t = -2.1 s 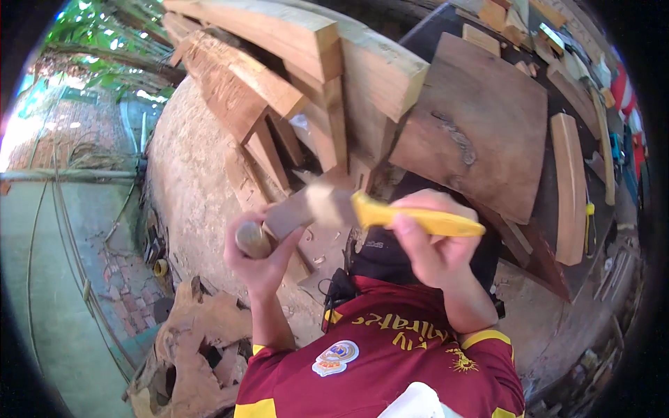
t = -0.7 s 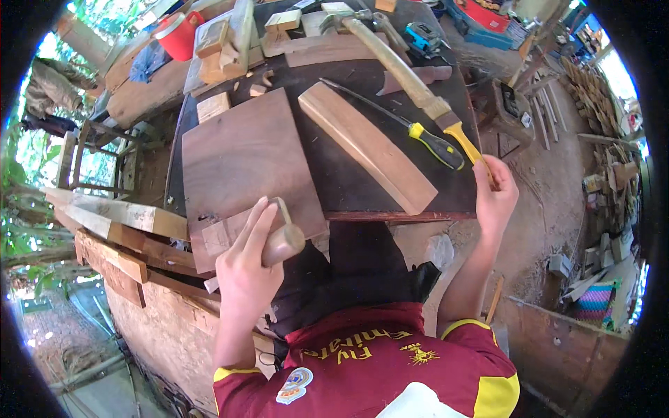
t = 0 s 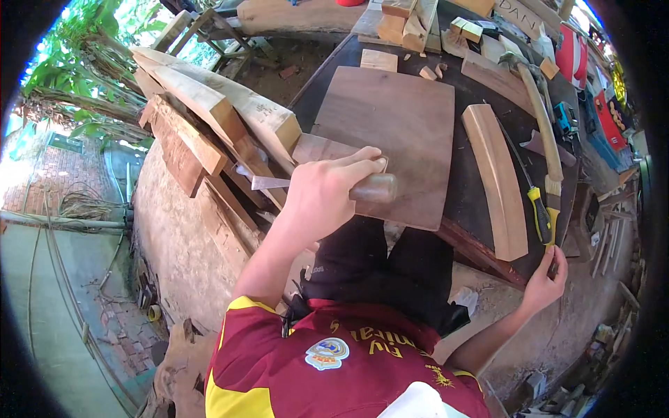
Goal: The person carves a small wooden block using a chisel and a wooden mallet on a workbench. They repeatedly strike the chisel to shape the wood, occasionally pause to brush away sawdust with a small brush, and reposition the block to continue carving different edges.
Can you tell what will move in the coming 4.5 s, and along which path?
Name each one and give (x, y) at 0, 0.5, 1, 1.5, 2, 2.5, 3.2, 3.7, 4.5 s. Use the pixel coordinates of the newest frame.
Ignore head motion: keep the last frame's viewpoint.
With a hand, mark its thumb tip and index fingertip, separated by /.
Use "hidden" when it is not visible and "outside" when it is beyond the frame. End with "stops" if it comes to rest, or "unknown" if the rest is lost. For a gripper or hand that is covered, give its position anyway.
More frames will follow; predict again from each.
yellow-handled brush: (553, 212) (554, 213) (552, 211) (551, 204) (551, 213) (552, 213) (551, 226) stops
wooden-handled chisel: (326, 186) (322, 180) (425, 255) (449, 201) (274, 103) (273, 112) (286, 98) (283, 102) (331, 81)
long wooden bar mallet: (498, 180) (498, 180) (498, 180) (498, 180) (498, 180) (498, 180) (498, 180) (498, 180) (578, 131)
left hand: (347, 191)/(378, 165) (345, 190)/(376, 165) (448, 293)/(462, 277) (484, 233)/(478, 213) (301, 61)/(285, 94) (285, 76)/(272, 107) (302, 61)/(282, 87) (300, 63)/(279, 92) (374, 53)/(352, 76)
right hand: (552, 249)/(557, 246) (552, 249)/(555, 248) (553, 248)/(556, 247) (554, 252)/(557, 251) (555, 249)/(557, 250) (554, 251)/(556, 252) (564, 259)/(566, 258) (520, 228)/(537, 219) (562, 190)/(587, 157)

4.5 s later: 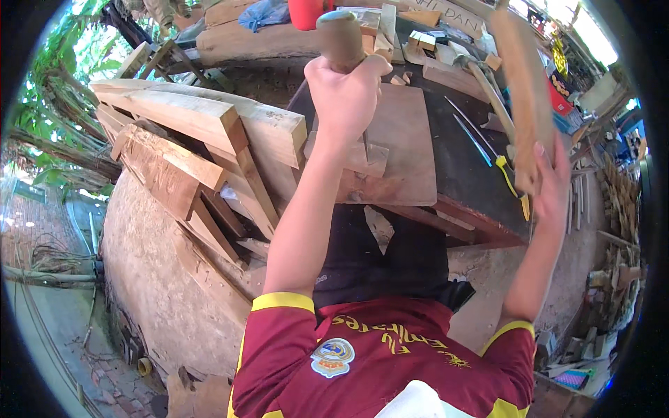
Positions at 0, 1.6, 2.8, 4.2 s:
wooden-handled chisel: (349, 84) (374, 89) (393, 88) (332, 153)
long wooden bar mallet: (526, 99) (597, 113) (587, 113) (520, 154)
left hand: (381, 62)/(368, 79) (408, 73)/(399, 82) (429, 77)/(420, 85) (367, 149)/(364, 136)

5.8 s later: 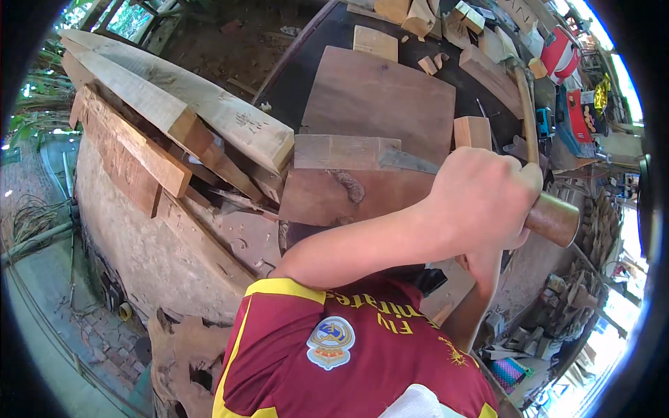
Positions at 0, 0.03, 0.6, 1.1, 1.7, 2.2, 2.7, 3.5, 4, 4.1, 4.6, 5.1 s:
wooden-handled chisel: (479, 191) (478, 190) (484, 175) (483, 162) (492, 157) (483, 150) (479, 149) (449, 145) (332, 105) (329, 110) (325, 121) (390, 108)
long wooden bar mallet: (474, 141) (473, 140) (473, 127) (477, 251) (606, 214) (592, 165) (601, 224) (561, 187) (523, 246) (522, 243) (515, 238) (565, 227)
left hand: (512, 215)/(511, 191) (513, 214)/(511, 189) (522, 196)/(515, 162) (526, 177)/(516, 152) (529, 187)/(523, 158) (530, 175)/(519, 147) (519, 165)/(510, 143) (488, 150)/(478, 139) (385, 69)/(363, 89) (381, 75)/(359, 95) (371, 82)/(343, 106) (442, 87)/(430, 98)
right hand: (459, 229)/(475, 202) (459, 229)/(475, 202) (463, 224)/(475, 201) (474, 228)/(492, 210) (598, 223)/(629, 229) (566, 217)/(596, 214) (577, 222)/(608, 226) (516, 218)/(551, 212) (483, 256)/(519, 229) (480, 254)/(518, 227) (472, 253)/(511, 224) (523, 236)/(564, 222)

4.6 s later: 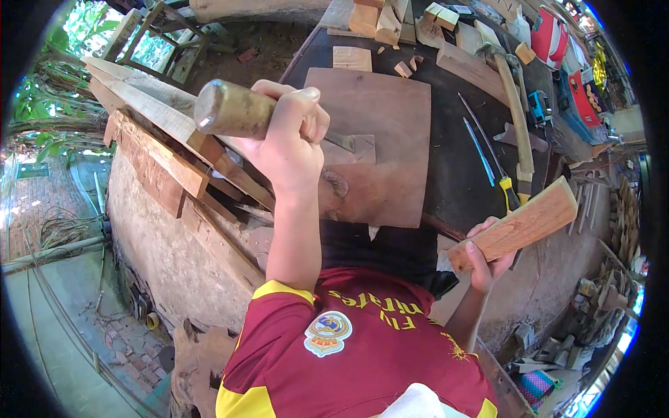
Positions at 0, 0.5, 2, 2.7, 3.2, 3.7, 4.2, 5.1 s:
wooden-handled chisel: (279, 122) (329, 106) (442, 121) (428, 126) (232, 211) (245, 266) (268, 274) (263, 267)
long wooden bar mallet: (516, 227) (565, 205) (601, 156) (590, 214) (458, 181) (470, 186) stops
left hand: (309, 90)/(290, 110) (368, 80)/(358, 90) (483, 121)/(462, 105) (465, 127)/(454, 117) (267, 173)/(249, 195) (271, 234)/(266, 250) (287, 249)/(281, 264) (282, 238)/(276, 254)
right hand: (471, 246)/(509, 213) (518, 220)/(563, 199) (578, 161)/(613, 156) (569, 198)/(594, 207) (456, 211)/(480, 183) outside outside/(466, 415) outside

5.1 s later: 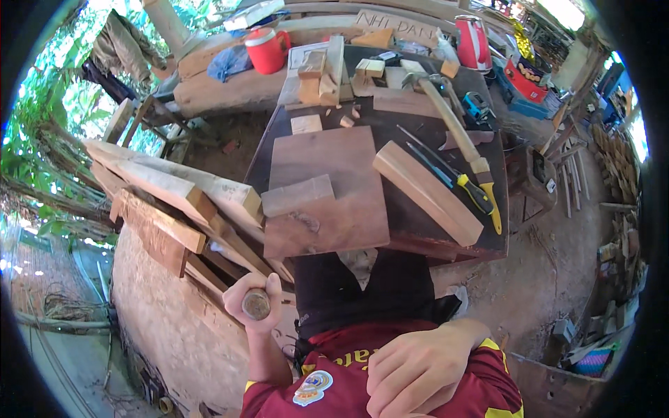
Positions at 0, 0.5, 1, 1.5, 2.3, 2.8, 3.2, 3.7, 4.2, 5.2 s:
wooden-handled chisel: (256, 302) (218, 291) (220, 260) (245, 194) (246, 190) (263, 167) (293, 145) (315, 147) (355, 145) (374, 152)
long wooden bar mallet: (429, 192) (429, 192) (418, 184) (417, 187) (417, 188) (425, 139) (445, 16) (331, 84) (550, 85) (555, 139)
left hand: (270, 273)/(266, 289) (232, 261)/(231, 274) (238, 235)/(231, 252) (238, 172)/(235, 188) (240, 168)/(235, 183) (281, 140)/(271, 154) (309, 126)/(309, 140) (336, 121)/(330, 130) (379, 125)/(366, 121) (401, 141)/(386, 132)
right hand: outside (408, 328)/(404, 319) (426, 195)/(434, 176) (432, 203)/(443, 183) (431, 204)/(442, 182) (433, 176)/(446, 134) (394, 50)/outside (411, 88)/(392, 10) (503, 98)/(524, 66) (513, 147)/(540, 126)

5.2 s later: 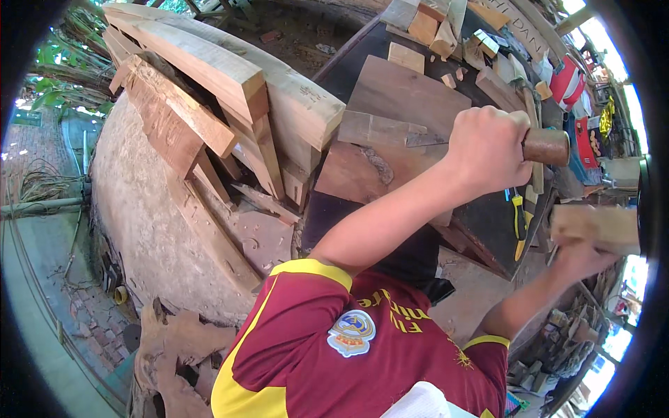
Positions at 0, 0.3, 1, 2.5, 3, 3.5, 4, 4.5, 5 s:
wooden-handled chisel: (487, 143) (486, 148) (477, 148) (302, 193) (299, 199) (234, 205) (289, 198) (372, 181) (359, 149)
small wooden block workpiece: (382, 133) (382, 133) (382, 133) (382, 133) (382, 133) (382, 133) (382, 133) (376, 133) (418, 128)
long wooden bar mallet: (596, 228) (595, 231) (570, 188) (538, 256) (529, 248) (535, 250) (535, 253) (533, 257) (531, 258)
left hand: (517, 153)/(511, 136) (512, 159)/(508, 144) (496, 158)/(494, 146) (336, 189)/(312, 187) (326, 188)/(308, 187) (252, 191)/(243, 194) (310, 188)/(310, 164) (397, 182)/(416, 133) (380, 134)/(387, 128)
right hand: (571, 211)/(595, 212) (574, 210)/(599, 214) (541, 213)/(568, 203) (513, 243)/(541, 233) (498, 234)/(530, 240) (505, 231)/(533, 244) stops

